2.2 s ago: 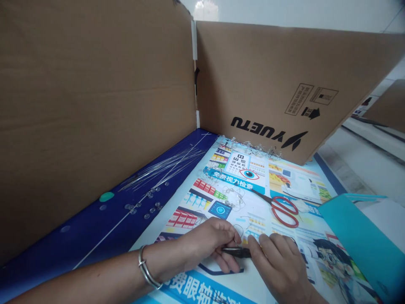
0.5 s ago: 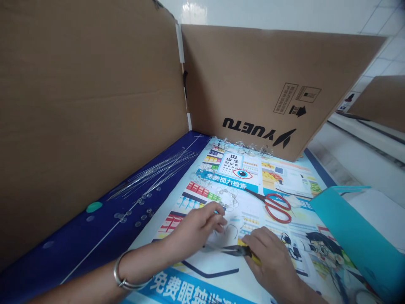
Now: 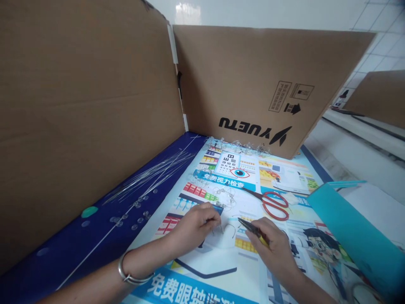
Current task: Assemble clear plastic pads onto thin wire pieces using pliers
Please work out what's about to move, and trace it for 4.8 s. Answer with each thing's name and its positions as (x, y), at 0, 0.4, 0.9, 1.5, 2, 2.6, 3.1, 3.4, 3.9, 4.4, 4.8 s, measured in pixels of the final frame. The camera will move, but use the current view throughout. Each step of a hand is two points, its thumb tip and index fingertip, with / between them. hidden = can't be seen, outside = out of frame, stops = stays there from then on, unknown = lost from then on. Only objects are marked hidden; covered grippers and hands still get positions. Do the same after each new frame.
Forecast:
yellow-handled needle-nose pliers: (256, 231) (257, 231) (254, 229) (255, 230) (264, 227) (260, 229) (252, 233) (248, 237) (245, 243) stops
U-shaped thin wire piece: hidden hidden hidden hidden (217, 207) (218, 216) (222, 223) (226, 228) stops
left hand: (181, 218)/(184, 225) (183, 222)/(186, 227) (162, 216)/(159, 217) (165, 213)/(162, 220) (170, 210)/(178, 212) (180, 208)/(176, 213) (184, 214)/(180, 220) (185, 218)/(182, 226) (187, 225)/(182, 231) stops
right hand: (215, 230)/(214, 226) (215, 230)/(214, 226) (215, 232)/(214, 226) (215, 231)/(213, 226) (219, 225)/(218, 224) (218, 227)/(216, 225) (219, 234)/(214, 226) (222, 235)/(215, 224) (222, 238)/(214, 228) stops

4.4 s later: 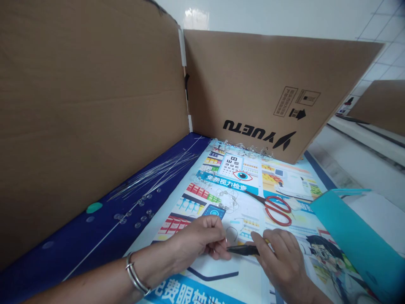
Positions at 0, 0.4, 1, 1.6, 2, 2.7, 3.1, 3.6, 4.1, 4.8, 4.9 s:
yellow-handled needle-nose pliers: (249, 250) (248, 251) (246, 251) (244, 252) (245, 249) (237, 254) (235, 254) (235, 255) (235, 256) (237, 262) (238, 263)
left hand: (194, 230)/(187, 235) (194, 230)/(188, 236) (196, 229)/(188, 237) (189, 236)/(188, 245) (189, 232)/(190, 240) (194, 233)/(189, 248) (195, 236)/(189, 252) (198, 235)/(190, 253) (189, 239)/(184, 249) (183, 259)/(188, 256) (183, 259)/(189, 256)
right hand: (225, 244)/(217, 234) (225, 245)/(216, 236) (220, 246)/(216, 242) (218, 248)/(216, 252) (217, 246)/(213, 241) (215, 248)/(208, 239) (214, 249)/(207, 241) (216, 252)/(207, 243) (211, 254)/(205, 246) (205, 265)/(210, 267) (205, 265)/(209, 266)

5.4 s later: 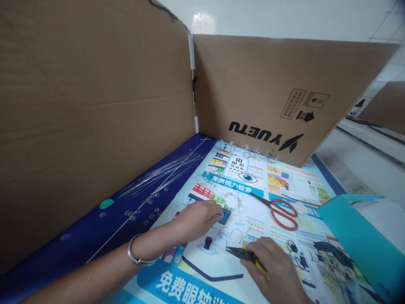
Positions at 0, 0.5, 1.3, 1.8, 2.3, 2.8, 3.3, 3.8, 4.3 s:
yellow-handled needle-nose pliers: (249, 256) (248, 256) (246, 256) (247, 257) (258, 250) (260, 249) (258, 252) (256, 250) (260, 247)
U-shaped thin wire piece: hidden hidden hidden (226, 211) (232, 231) (237, 235) (239, 237) (235, 231) (238, 235)
left hand: (183, 212)/(180, 219) (171, 204)/(171, 210) (159, 208)/(162, 210) (181, 211)/(192, 211) (196, 219)/(192, 226) (198, 220)/(195, 229) (200, 228)/(201, 235) (201, 227)/(202, 230) (197, 218)/(196, 231)
right hand: (213, 257)/(212, 249) (211, 260)/(211, 249) (211, 261)/(210, 247) (211, 261)/(211, 249) (217, 251)/(217, 242) (219, 246)/(220, 241) (217, 249)/(218, 243) (217, 249)/(219, 242) (222, 244)/(222, 232)

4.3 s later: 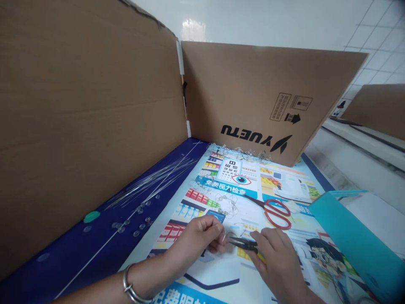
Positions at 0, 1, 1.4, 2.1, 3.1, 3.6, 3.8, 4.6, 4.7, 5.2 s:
yellow-handled needle-nose pliers: (251, 246) (243, 251) (244, 251) (245, 253) (249, 244) (239, 250) (238, 249) (237, 252) stops
left hand: (189, 222)/(188, 235) (189, 226)/(187, 237) (189, 224)/(187, 236) (188, 227)/(190, 240) (189, 223)/(184, 234) (192, 227)/(187, 240) (193, 229)/(187, 239) (193, 233)/(187, 242) (193, 233)/(187, 242) (189, 237)/(185, 245)
right hand: (216, 246)/(215, 233) (219, 248)/(212, 236) (218, 249)/(213, 238) (210, 256)/(213, 251) (214, 249)/(215, 237) (218, 251)/(209, 238) (217, 249)/(208, 237) (215, 251)/(207, 239) (213, 252)/(208, 240) (201, 258)/(207, 248)

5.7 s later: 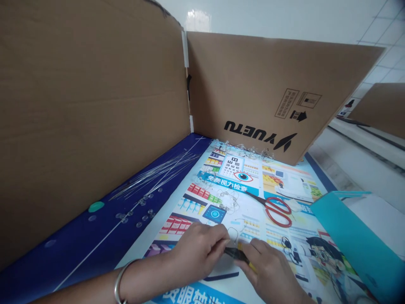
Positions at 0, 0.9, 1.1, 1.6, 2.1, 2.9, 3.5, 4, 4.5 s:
yellow-handled needle-nose pliers: (240, 255) (273, 261) (283, 264) (262, 272) (262, 268) (271, 256) (282, 228) (282, 229) (284, 217)
U-shaped thin wire piece: (232, 234) (241, 254) (244, 259) hidden hidden hidden hidden hidden hidden
left hand: (191, 239)/(189, 245) (193, 227)/(191, 238) (195, 233)/(194, 244) (203, 251)/(203, 258) (207, 253)/(201, 260) (197, 241)/(193, 251) (176, 203)/(179, 205) (182, 211)/(185, 217) (177, 196)/(176, 204)
right hand: (203, 258)/(204, 247) (220, 246)/(221, 243) (222, 245)/(221, 245) (210, 259)/(209, 260) (210, 257)/(212, 261) (219, 242)/(221, 250) (228, 222)/(223, 219) (222, 222)/(219, 220) (221, 212)/(222, 218)

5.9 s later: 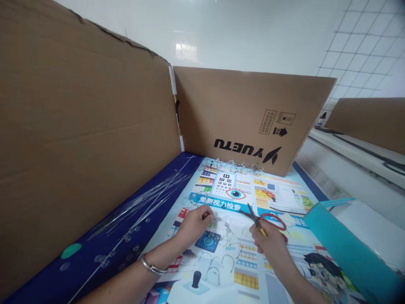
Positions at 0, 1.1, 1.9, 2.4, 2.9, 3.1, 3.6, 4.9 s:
yellow-handled needle-nose pliers: (258, 223) (256, 226) (255, 235) hidden hidden hidden (264, 241) (264, 241)
tangle of wire pieces with clear pads: (223, 228) (220, 229) (219, 226) (223, 230) (226, 237) (224, 235) (219, 230) (223, 228)
left hand: (176, 213)/(176, 217) (175, 214)/(172, 219) (176, 210)/(171, 217) (180, 211)/(176, 218) (185, 216)/(179, 222) (183, 214)/(178, 221) (178, 208)/(175, 217) (180, 209)/(178, 219)
right hand: (215, 224)/(217, 231) (220, 229)/(225, 229) (217, 239)/(226, 230) (192, 221)/(193, 220) (195, 221)/(198, 227) (192, 225)/(195, 226) (184, 240)/(187, 226) (238, 236)/(231, 232)

